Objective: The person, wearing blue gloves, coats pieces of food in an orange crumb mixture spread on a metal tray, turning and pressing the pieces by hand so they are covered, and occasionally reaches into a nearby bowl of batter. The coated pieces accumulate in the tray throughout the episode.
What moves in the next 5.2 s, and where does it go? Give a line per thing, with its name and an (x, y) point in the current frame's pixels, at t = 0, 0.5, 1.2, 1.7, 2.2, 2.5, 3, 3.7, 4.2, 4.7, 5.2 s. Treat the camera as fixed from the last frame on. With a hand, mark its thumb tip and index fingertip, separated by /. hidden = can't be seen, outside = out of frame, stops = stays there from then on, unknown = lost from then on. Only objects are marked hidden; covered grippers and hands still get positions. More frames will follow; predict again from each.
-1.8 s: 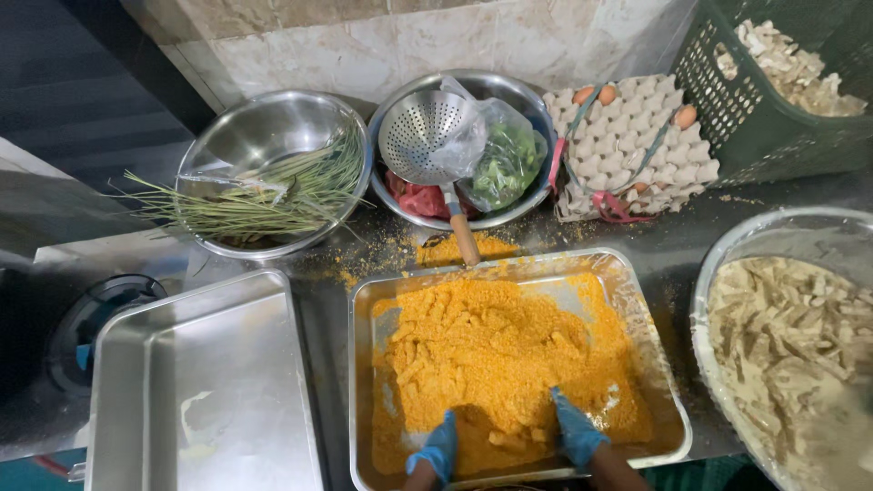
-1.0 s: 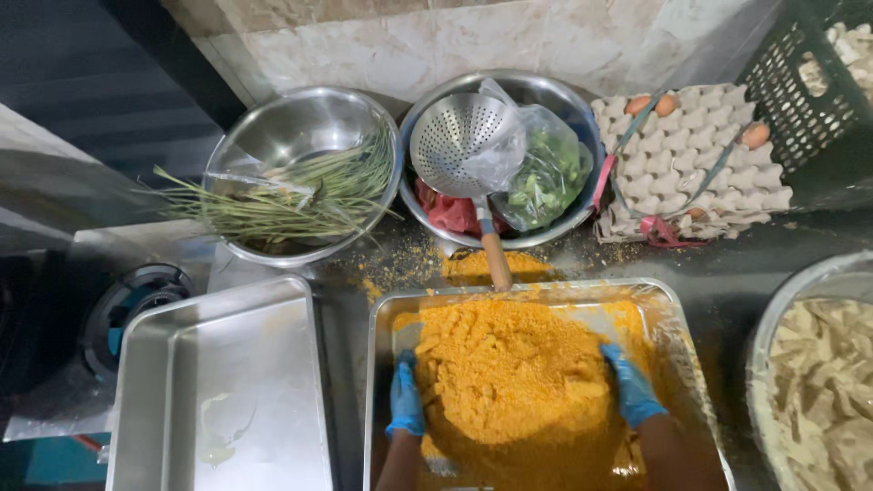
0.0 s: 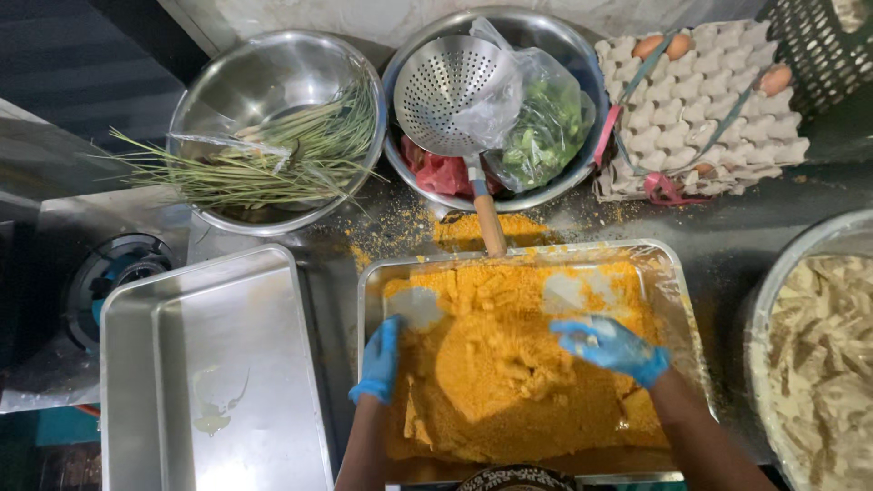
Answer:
heap of orange crumbs with food strips: (507, 357) (497, 357) (487, 362) (487, 362) (486, 364) (491, 366) (491, 370) (497, 362) (505, 358) (489, 355) (479, 354)
left hand: (404, 315)/(414, 309) (429, 352)/(435, 337) (488, 403)/(492, 391) (460, 401)/(464, 392) (467, 412)/(457, 396) (392, 380)/(372, 368) (402, 371)/(429, 378) (419, 392)/(427, 403) (418, 365)/(427, 367) (420, 312)/(423, 309) (426, 278)/(435, 280)
right hand: (551, 347)/(539, 327) (522, 380)/(521, 351) (503, 400)/(495, 386) (529, 405)/(521, 389) (509, 419)/(516, 394) (602, 360)/(613, 344) (555, 361)/(522, 356) (564, 373)/(540, 390) (604, 366)/(599, 352) (521, 308)/(509, 306) (474, 272)/(472, 270)

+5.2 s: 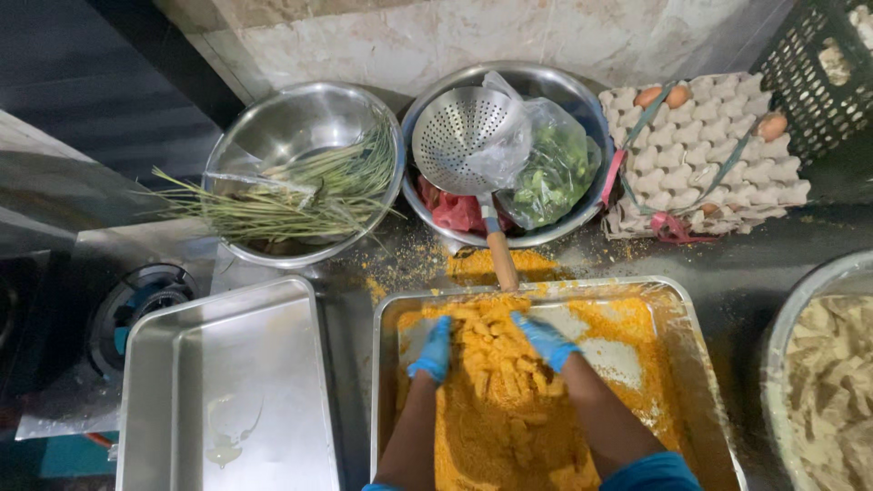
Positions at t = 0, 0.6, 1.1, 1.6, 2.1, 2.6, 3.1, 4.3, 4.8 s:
heap of orange crumbs with food strips: (502, 382) (505, 393) (513, 389) (519, 387) (537, 390) (527, 385) (524, 386) stops
left hand: (449, 305)/(458, 307) (424, 370)/(433, 382) (417, 388)/(417, 400) (452, 389)/(428, 412) (492, 390)/(495, 390) (498, 421)/(499, 434) (419, 390)/(412, 392) (411, 370)/(403, 366) (418, 320)/(425, 312)
right hand: (496, 299)/(494, 298) (573, 389)/(567, 379) (590, 411)/(585, 400) (565, 393)/(538, 400) (679, 390)/(654, 390) (568, 399)/(536, 408) (623, 445)/(608, 437) (626, 402)/(606, 368) (595, 293)/(589, 291)

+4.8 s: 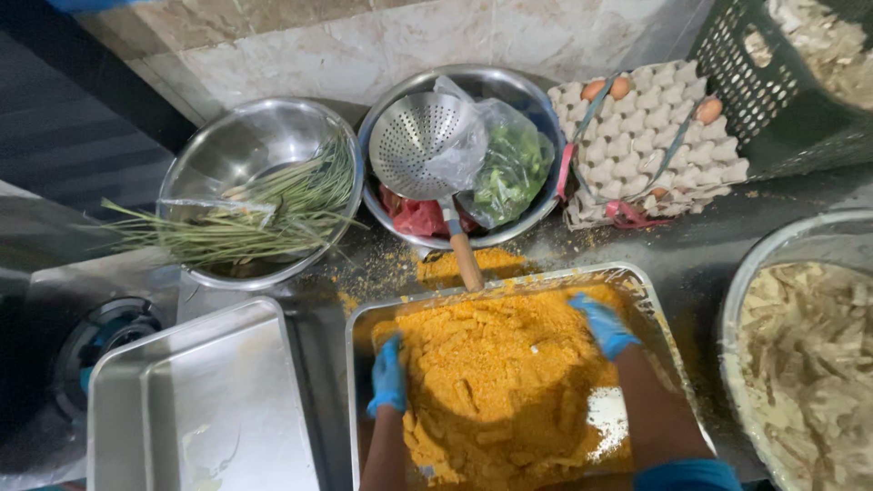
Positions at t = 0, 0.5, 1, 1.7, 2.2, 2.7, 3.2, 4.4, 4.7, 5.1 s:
left hand: (390, 328)/(398, 319) (397, 382)/(394, 382) (428, 381)/(453, 378) (422, 411)/(435, 419) (385, 401)/(408, 400) (381, 330)/(392, 323) (379, 339)/(374, 326) (420, 386)/(458, 382) (392, 376)/(424, 378) (387, 406)/(401, 401)
right hand: (560, 284)/(555, 283) (589, 409)/(578, 402) (541, 368)/(507, 367) (549, 395)/(524, 404) (557, 391)/(550, 370) (566, 293)/(565, 297) (562, 274)/(552, 269) (542, 382)/(522, 377) (561, 319)/(556, 295) (576, 332)/(592, 321)

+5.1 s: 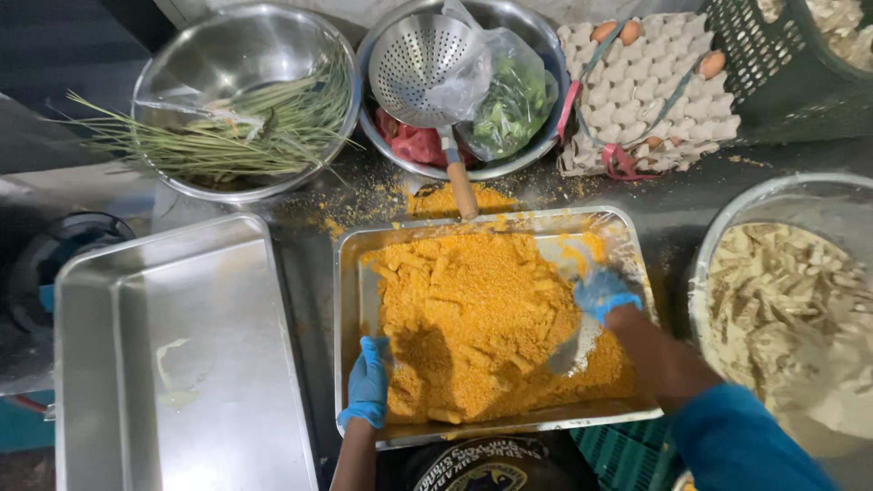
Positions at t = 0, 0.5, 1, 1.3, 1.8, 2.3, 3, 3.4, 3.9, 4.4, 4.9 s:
left hand: (371, 334)/(382, 333) (388, 349)/(384, 369) (437, 398)/(436, 354) (453, 342)/(482, 342) (367, 316)/(362, 308) (414, 275)/(441, 280) (376, 331)/(374, 339) (411, 341)/(447, 344) (380, 305)/(389, 300) (374, 242)/(381, 236) (442, 252)/(451, 263)
right hand: (561, 273)/(576, 266) (567, 346)/(568, 354) (512, 321)/(479, 321) (516, 343)/(496, 333) (591, 288)/(583, 281) (499, 263)/(488, 265) (595, 338)/(589, 346) (548, 327)/(520, 326) (592, 297)/(575, 290) (552, 234)/(553, 226) (488, 239)/(481, 246)

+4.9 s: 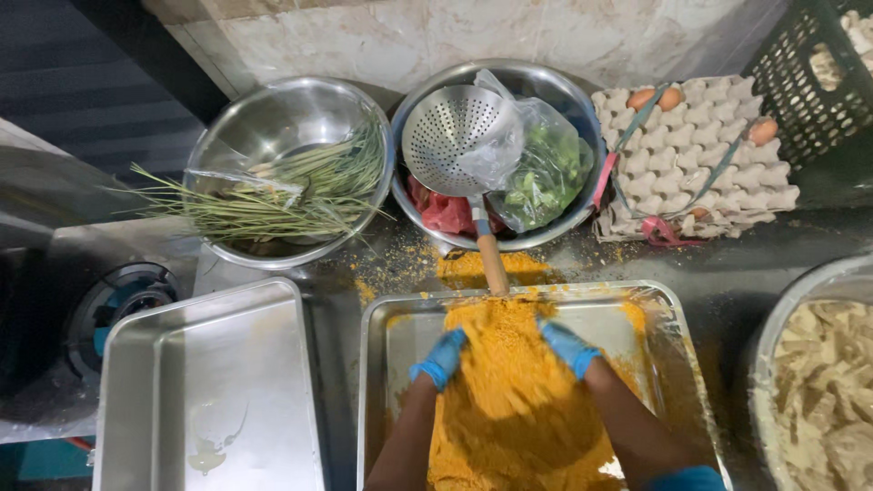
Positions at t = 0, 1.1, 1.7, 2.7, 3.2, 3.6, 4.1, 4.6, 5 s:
left hand: (473, 316)/(482, 325) (409, 398)/(417, 410) (419, 382)/(434, 394) (458, 414)/(470, 428) (523, 448)/(538, 443) (510, 409)/(525, 402) (446, 415)/(461, 421) (495, 417)/(515, 411) (425, 402)/(434, 392)
right hand: (521, 307)/(514, 310) (606, 379)/(602, 393) (595, 380)/(583, 366) (633, 416)/(597, 408) (520, 436)/(495, 435) (616, 415)/(591, 404) (561, 403)/(541, 406) (547, 406)/(516, 399) (575, 404)/(566, 388)

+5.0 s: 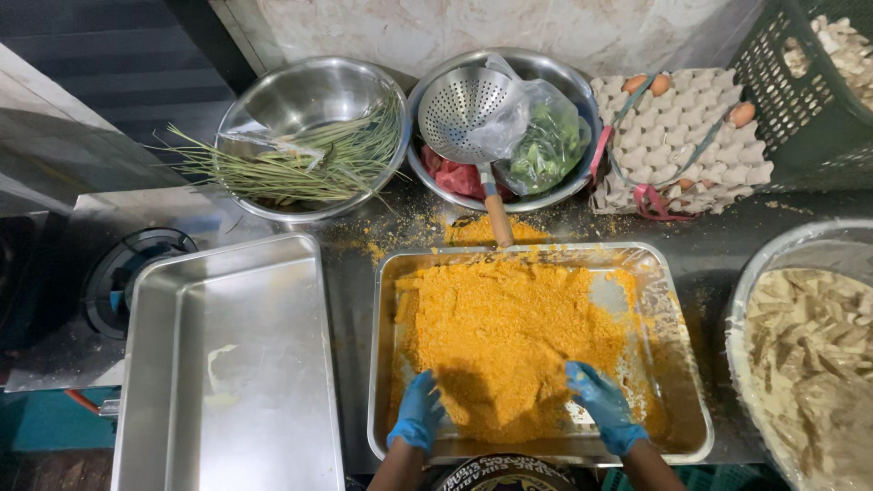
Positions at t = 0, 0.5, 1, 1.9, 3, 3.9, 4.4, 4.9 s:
crumb-coated food strip: hidden hidden (537, 373) (535, 370) (542, 371) (547, 392) hidden hidden
left hand: (430, 364)/(437, 358) (431, 365)/(440, 362) (436, 369)/(448, 363) (435, 369)/(451, 366) (432, 371)/(450, 368) (406, 358)/(418, 353) (439, 315)/(431, 311) (503, 346)/(530, 354)
right hand: (571, 364)/(563, 352) (500, 361)/(502, 323) (549, 319)/(522, 331) (532, 334)/(517, 351) (557, 354)/(541, 324) (562, 392)/(573, 367) (589, 309)/(577, 307) (545, 355)/(512, 359)

